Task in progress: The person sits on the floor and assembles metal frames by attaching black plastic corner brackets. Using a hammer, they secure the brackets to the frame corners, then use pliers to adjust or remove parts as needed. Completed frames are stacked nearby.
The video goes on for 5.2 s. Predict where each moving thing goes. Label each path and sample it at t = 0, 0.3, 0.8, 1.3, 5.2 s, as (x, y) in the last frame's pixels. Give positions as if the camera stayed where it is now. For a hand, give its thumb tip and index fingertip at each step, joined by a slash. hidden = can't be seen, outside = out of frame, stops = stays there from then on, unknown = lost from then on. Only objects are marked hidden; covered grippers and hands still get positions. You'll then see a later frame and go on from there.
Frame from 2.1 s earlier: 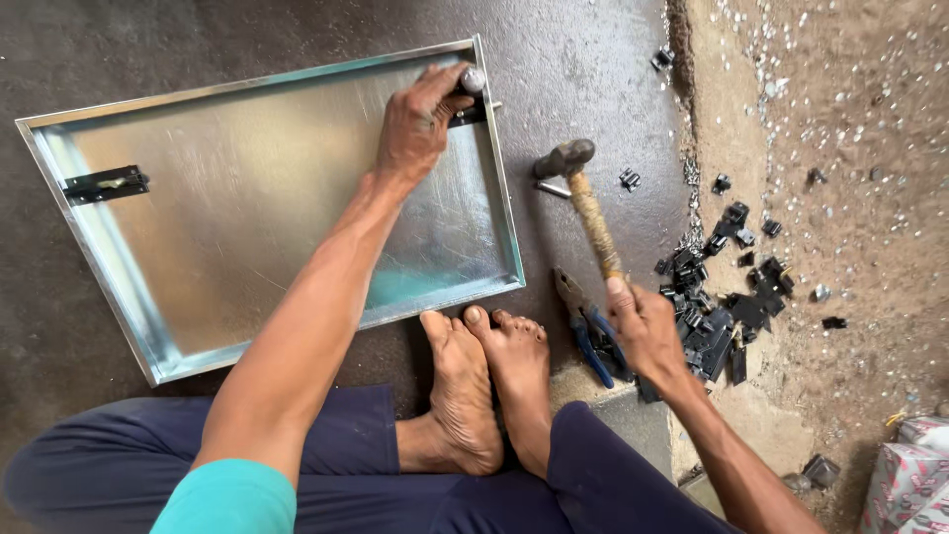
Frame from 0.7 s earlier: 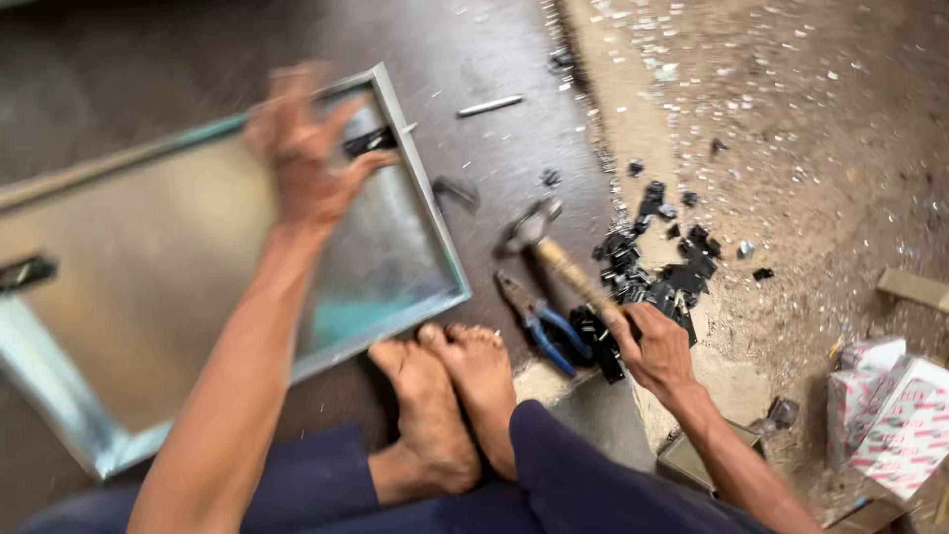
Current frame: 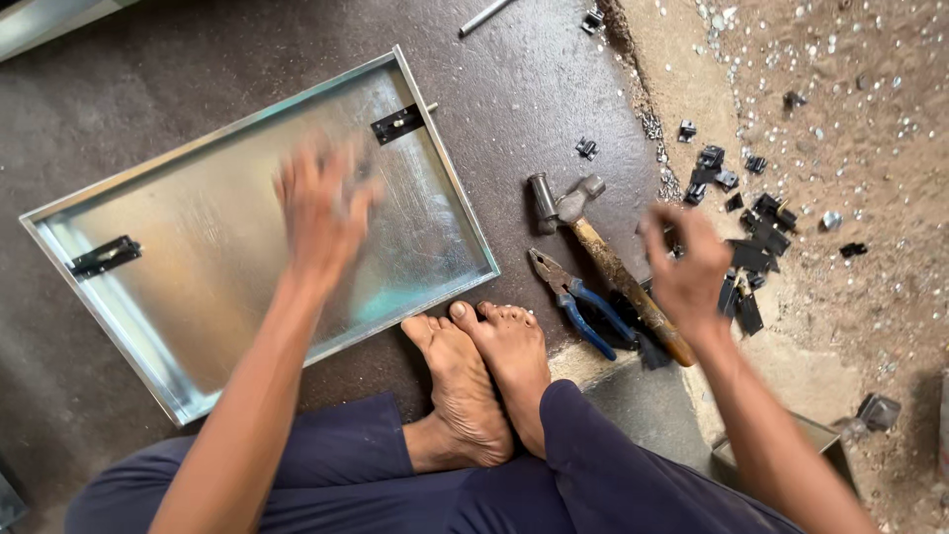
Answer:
metal tray with two black latches: (259, 234) (267, 255) (175, 216) (235, 241) (288, 241)
wooden-handled hammer: (615, 270) (615, 270) (615, 270) (615, 270) (572, 157)
left hand: (381, 197)/(364, 169) (370, 363)/(355, 353) (244, 227)/(220, 259) (356, 311)/(341, 319) (398, 115)/(339, 17)
right hand: (647, 223)/(648, 216) (534, 315)/(530, 304) (437, 269)/(426, 258) (462, 307)/(444, 294) (544, 240)/(546, 272)

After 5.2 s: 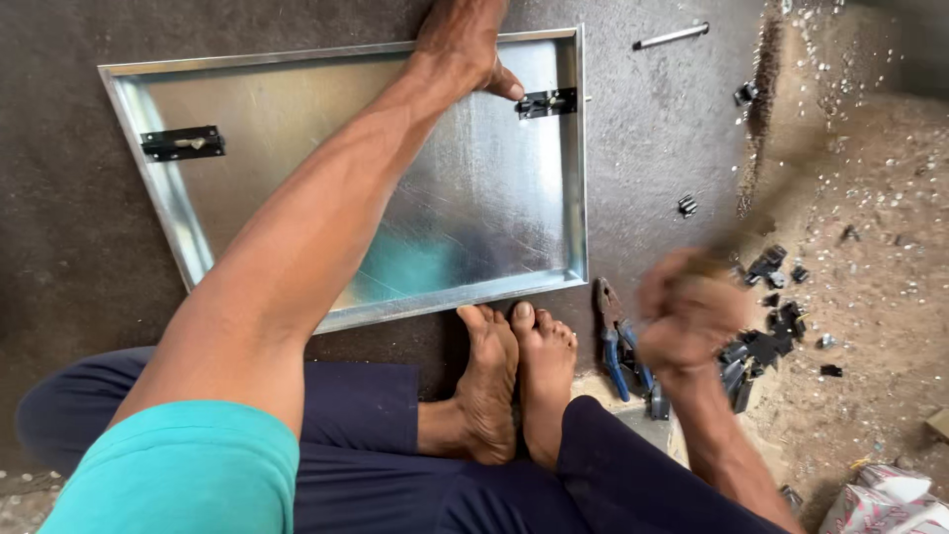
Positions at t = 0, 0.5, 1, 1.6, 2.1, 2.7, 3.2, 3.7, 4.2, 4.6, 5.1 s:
metal tray with two black latches: (371, 181) (377, 183) (359, 177) (363, 164) outside hidden hidden hidden hidden hidden hidden
plain metal tray with white smudges: hidden hidden hidden hidden hidden hidden hidden hidden outside (247, 229) (274, 216)
wooden-handled hammer: (756, 223) (872, 290) (683, 218) (621, 366) stops
short thick steel cylinder: hidden hidden hidden (519, 277) (335, 226) hidden outside (310, 118) (579, 302) (672, 365) (674, 341)
left hand: (528, 99)/outside (528, 95)/outside (553, 96)/(513, 34) (391, 295)/(411, 309) outside unknown
right hand: (688, 286)/(660, 312) (707, 272)/(671, 272) (682, 277)/(686, 305) (505, 291)/(509, 269) (170, 152)/(143, 149) unknown

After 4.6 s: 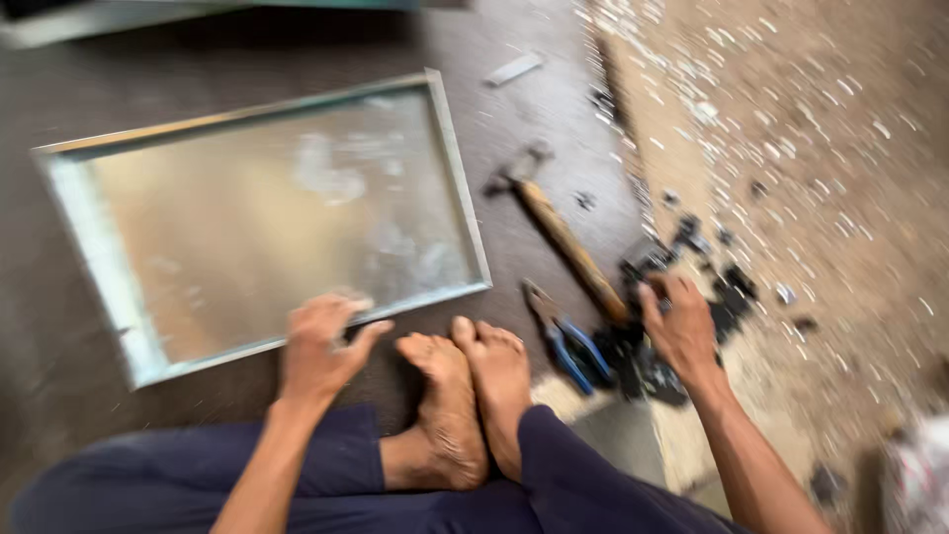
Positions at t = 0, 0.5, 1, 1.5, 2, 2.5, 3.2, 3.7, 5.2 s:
plain metal tray with white smudges: (267, 225) (288, 228) (288, 228) (262, 248) (329, 327) (335, 327) (323, 322) (319, 311) (313, 303)
blue-handled pliers: (562, 335) (562, 335) (500, 355) (500, 287) (607, 281) (666, 299) (604, 314) (593, 299) (645, 285)
short thick steel cylinder: (657, 294) (649, 274) stops
left hand: (376, 328)/(358, 310) (360, 112)/(332, 89) unknown
right hand: (637, 286)/(644, 272) (575, 314)/(588, 299) (550, 380)/(576, 357) (558, 361)/(545, 311) (575, 378)/(554, 337) (645, 420)/(641, 389) (592, 414)/(559, 384) (567, 376)/(551, 338) (653, 363)/(624, 347)

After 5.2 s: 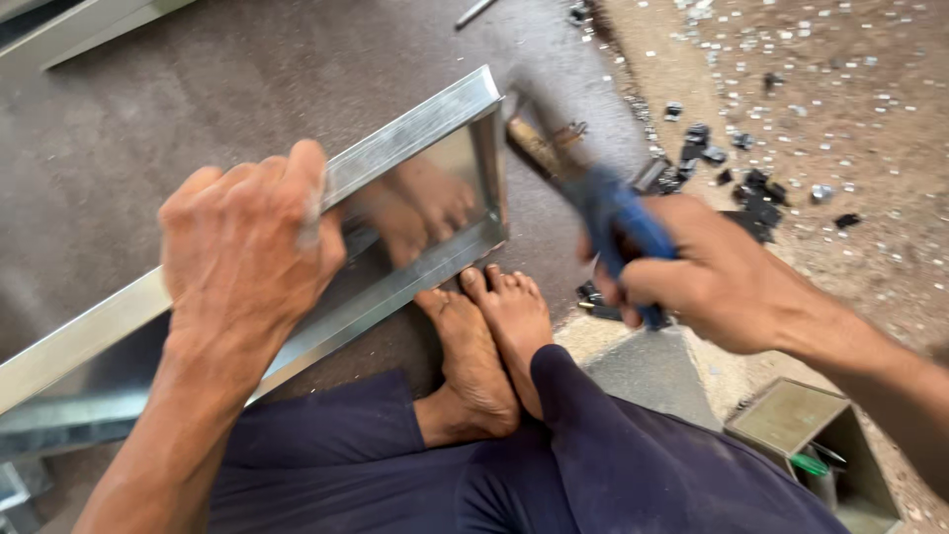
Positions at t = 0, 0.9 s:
plain metal tray with white smudges: (259, 274) (261, 205)
blue-handled pliers: (596, 193) (556, 279)
left hand: (326, 190)/(304, 204) (412, 267)/(390, 249)
right hand: (623, 283)/(595, 265) (605, 269)/(616, 253)

